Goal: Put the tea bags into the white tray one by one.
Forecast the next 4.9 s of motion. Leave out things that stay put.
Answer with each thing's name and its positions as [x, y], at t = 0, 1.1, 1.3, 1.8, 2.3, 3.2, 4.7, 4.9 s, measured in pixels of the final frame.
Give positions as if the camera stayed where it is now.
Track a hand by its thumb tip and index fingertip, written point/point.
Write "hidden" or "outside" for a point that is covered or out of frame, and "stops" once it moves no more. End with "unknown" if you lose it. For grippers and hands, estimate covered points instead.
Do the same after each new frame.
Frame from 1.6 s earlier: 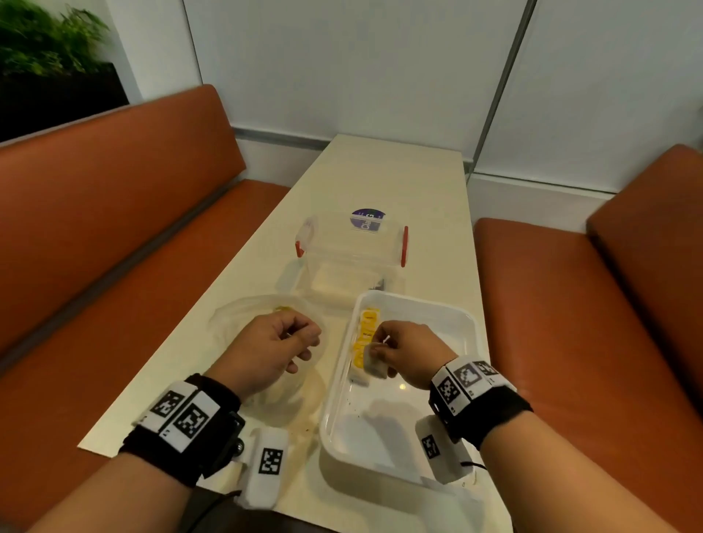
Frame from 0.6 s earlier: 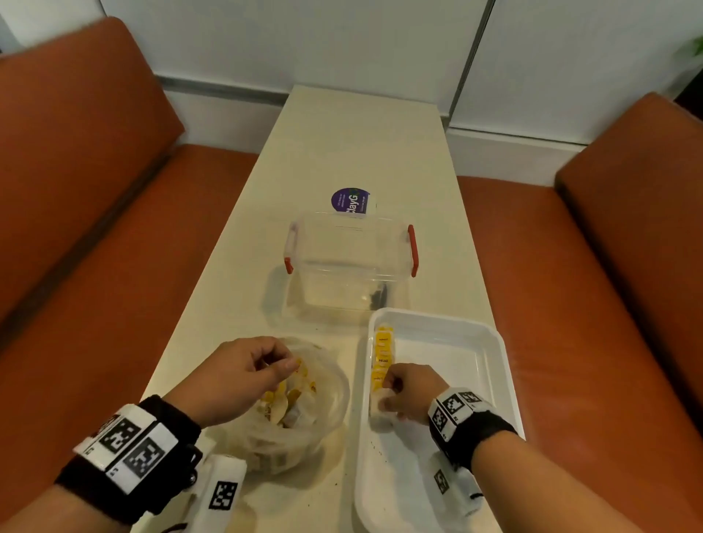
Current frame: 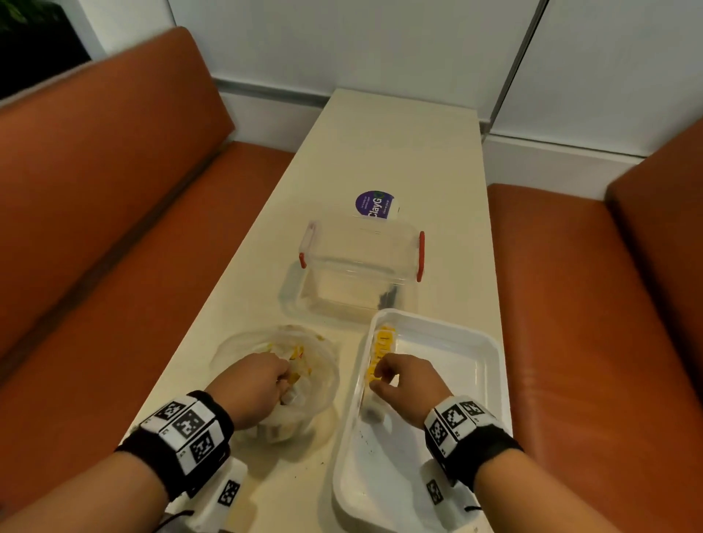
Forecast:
bunch of tea bags: hidden hidden hidden [315, 358] [297, 356] [261, 355] [241, 353] [241, 354]
left hand: [286, 375]/[288, 384] [326, 360]/[312, 361] [322, 364]/[309, 361] [317, 355]/[316, 339] [289, 358]/[292, 360] [259, 336]/[269, 327] [257, 337]/[277, 326] [259, 331]/[283, 317]
right hand: [371, 377]/[374, 376] [328, 340]/[326, 326] [333, 339]/[331, 326] [327, 335]/[326, 323] [335, 338]/[331, 326] [312, 346]/[321, 332] [281, 352]/[283, 342] [286, 347]/[285, 348]

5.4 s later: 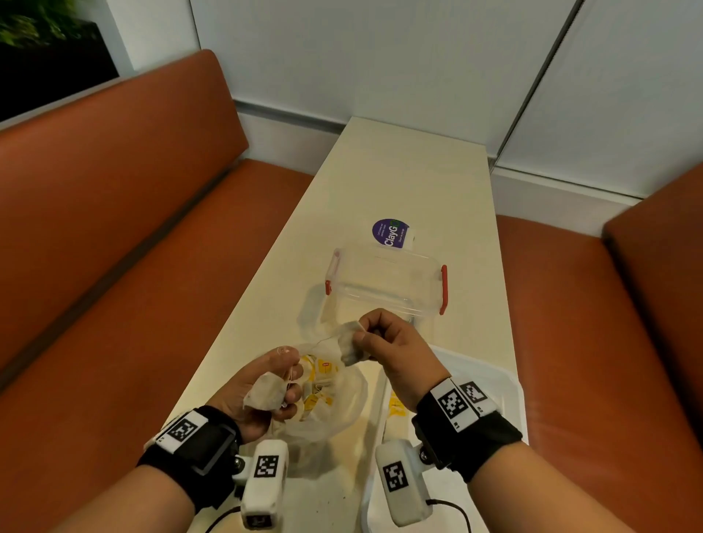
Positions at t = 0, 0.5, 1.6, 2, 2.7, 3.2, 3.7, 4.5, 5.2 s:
bunch of tea bags: [270, 391] [299, 369] [356, 361] [350, 372] [332, 379] [310, 370] [299, 372] [302, 356] [340, 351]
tea bag with yellow tag: [350, 343] [385, 318] [409, 407] [402, 465] [391, 445] [394, 449] stops
tea bag with yellow tag: hidden hidden hidden hidden hidden hidden [367, 369] [398, 349] [409, 329]
left hand: [302, 357]/[298, 361] [328, 361]/[324, 342] [376, 374]/[378, 366] [370, 385]/[369, 376] [355, 393]/[346, 391] [339, 340]/[316, 361] [318, 329]/[309, 351] [333, 341]/[319, 342] [369, 376]/[368, 337]
right hand: [356, 339]/[356, 337] [388, 314]/[393, 310] [415, 387]/[404, 393] [406, 449]/[396, 449] [392, 434]/[399, 429] [330, 365]/[348, 373] [359, 366]/[352, 351] [401, 336]/[391, 337] [414, 318]/[402, 327]

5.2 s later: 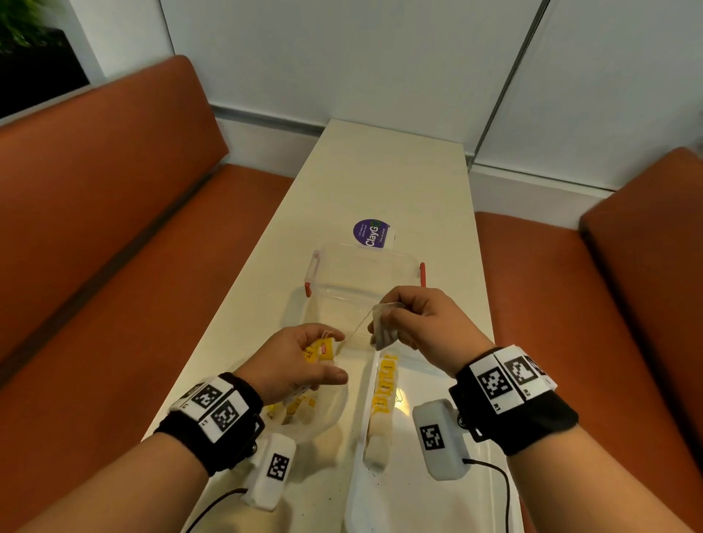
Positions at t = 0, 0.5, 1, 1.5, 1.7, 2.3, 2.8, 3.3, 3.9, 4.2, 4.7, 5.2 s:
bunch of tea bags: [317, 352] [348, 344] [327, 342] [344, 339] [342, 347] [323, 366] [319, 367] [318, 368] [305, 377] [304, 372] [307, 356] [285, 354]
tea bag with yellow tag: [383, 326] [384, 315] [388, 325] [378, 346] [383, 353] [390, 469] [375, 463] stops
left hand: [347, 375]/[345, 336] [380, 352]/[375, 327] [357, 337]/[354, 341] [373, 347]/[364, 329] [370, 351]/[367, 347] [350, 371]/[345, 369] [347, 370]/[340, 366] [346, 372]/[340, 367] [335, 347]/[326, 358] [297, 318]/[321, 343] [316, 330]/[313, 330] [288, 316]/[285, 325]
right hand: [388, 315]/[376, 325] [381, 305]/[377, 316] [385, 318]/[377, 325] [372, 336]/[362, 344] [376, 341]/[370, 349] [390, 456]/[381, 445] [381, 453]/[374, 443] [375, 444]/[382, 437] [380, 460]/[401, 468] [354, 398]/[362, 402] [319, 375]/[328, 374] [324, 384]/[337, 389]

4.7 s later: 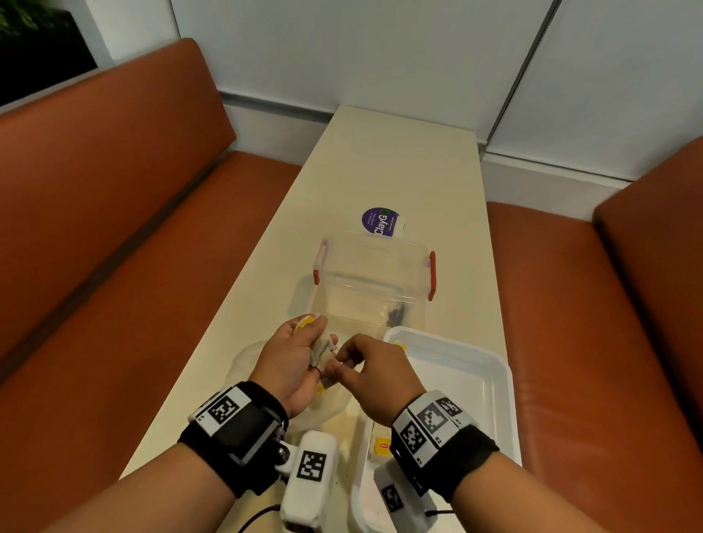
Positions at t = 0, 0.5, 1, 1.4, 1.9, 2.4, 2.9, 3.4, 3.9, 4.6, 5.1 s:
bunch of tea bags: [315, 343] [293, 340] [329, 353] [330, 382] [321, 379] [320, 381] [321, 373] [329, 377] [332, 366] [339, 372] [344, 383]
tea bag with yellow tag: [327, 368] [332, 370] [368, 346] [392, 421] [377, 462] [377, 459] stops
tea bag with yellow tag: hidden hidden hidden hidden hidden hidden hidden [335, 357] [370, 362] [382, 364] [380, 379]
left hand: [324, 317]/[322, 317] [297, 303]/[294, 312] [360, 356]/[358, 359] [359, 392]/[358, 384] [349, 388]/[345, 378] [349, 392]/[343, 383] [306, 318]/[339, 351] [316, 309]/[351, 345] [366, 372]/[368, 365] [369, 381]/[369, 369] [370, 391]/[374, 383]
right hand: [328, 362]/[337, 361] [333, 371]/[346, 376] [367, 355]/[372, 341] [391, 408]/[388, 410] [381, 460]/[376, 455] [379, 446]/[386, 445] [344, 367]/[348, 367] [335, 370]/[342, 365] [367, 363]/[370, 353] [381, 360]/[383, 361] [382, 370]/[377, 368]

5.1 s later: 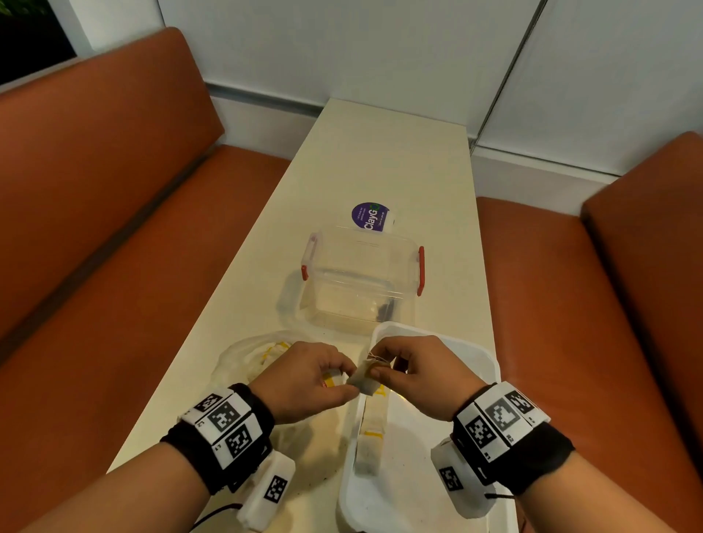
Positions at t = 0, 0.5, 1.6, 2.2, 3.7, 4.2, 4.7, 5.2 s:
bunch of tea bags: [331, 379] [319, 391] [309, 390] [319, 372] [320, 364] [317, 389] [313, 381] [313, 382]
tea bag with yellow tag: [366, 375] [369, 452] [352, 466] stops
tea bag with yellow tag: hidden hidden hidden [338, 363] [356, 357] [372, 451] [363, 486] [364, 484]
left hand: [357, 387]/[361, 379] [349, 403]/[351, 381] [320, 340]/[331, 370] [313, 323]/[339, 346] [358, 366]/[360, 366] [346, 401]/[351, 389] [341, 393]/[344, 381] [343, 394]/[345, 382]
right hand: [368, 366]/[363, 364] [379, 438]/[376, 440] [363, 404]/[374, 409] [335, 364]/[340, 341] [343, 371]/[354, 358] [373, 439]/[370, 440] [364, 481]/[357, 470] [362, 474]/[358, 465]

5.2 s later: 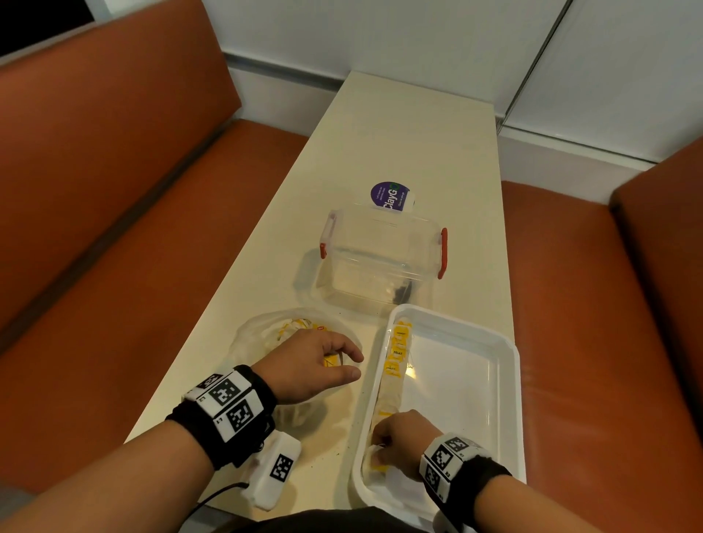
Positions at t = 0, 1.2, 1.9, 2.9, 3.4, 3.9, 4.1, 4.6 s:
tea bag with yellow tag: [377, 462] [378, 436] [379, 438] [379, 438] hidden hidden hidden hidden
tea bag with yellow tag: hidden hidden [349, 359] [382, 464] [375, 449] stops
left hand: [361, 374]/[364, 361] [361, 378]/[360, 364] [354, 365]/[359, 343] [366, 444]/[347, 452] [363, 442]/[344, 445] [361, 444]/[343, 446] [360, 440]/[343, 443] [362, 449]/[338, 467]
right hand: [375, 452]/[370, 442] [365, 444]/[373, 414] [347, 352]/[358, 327] [381, 451]/[379, 450] [380, 432]/[373, 433] [374, 462]/[376, 443] [371, 452]/[373, 435] [372, 460]/[375, 441]

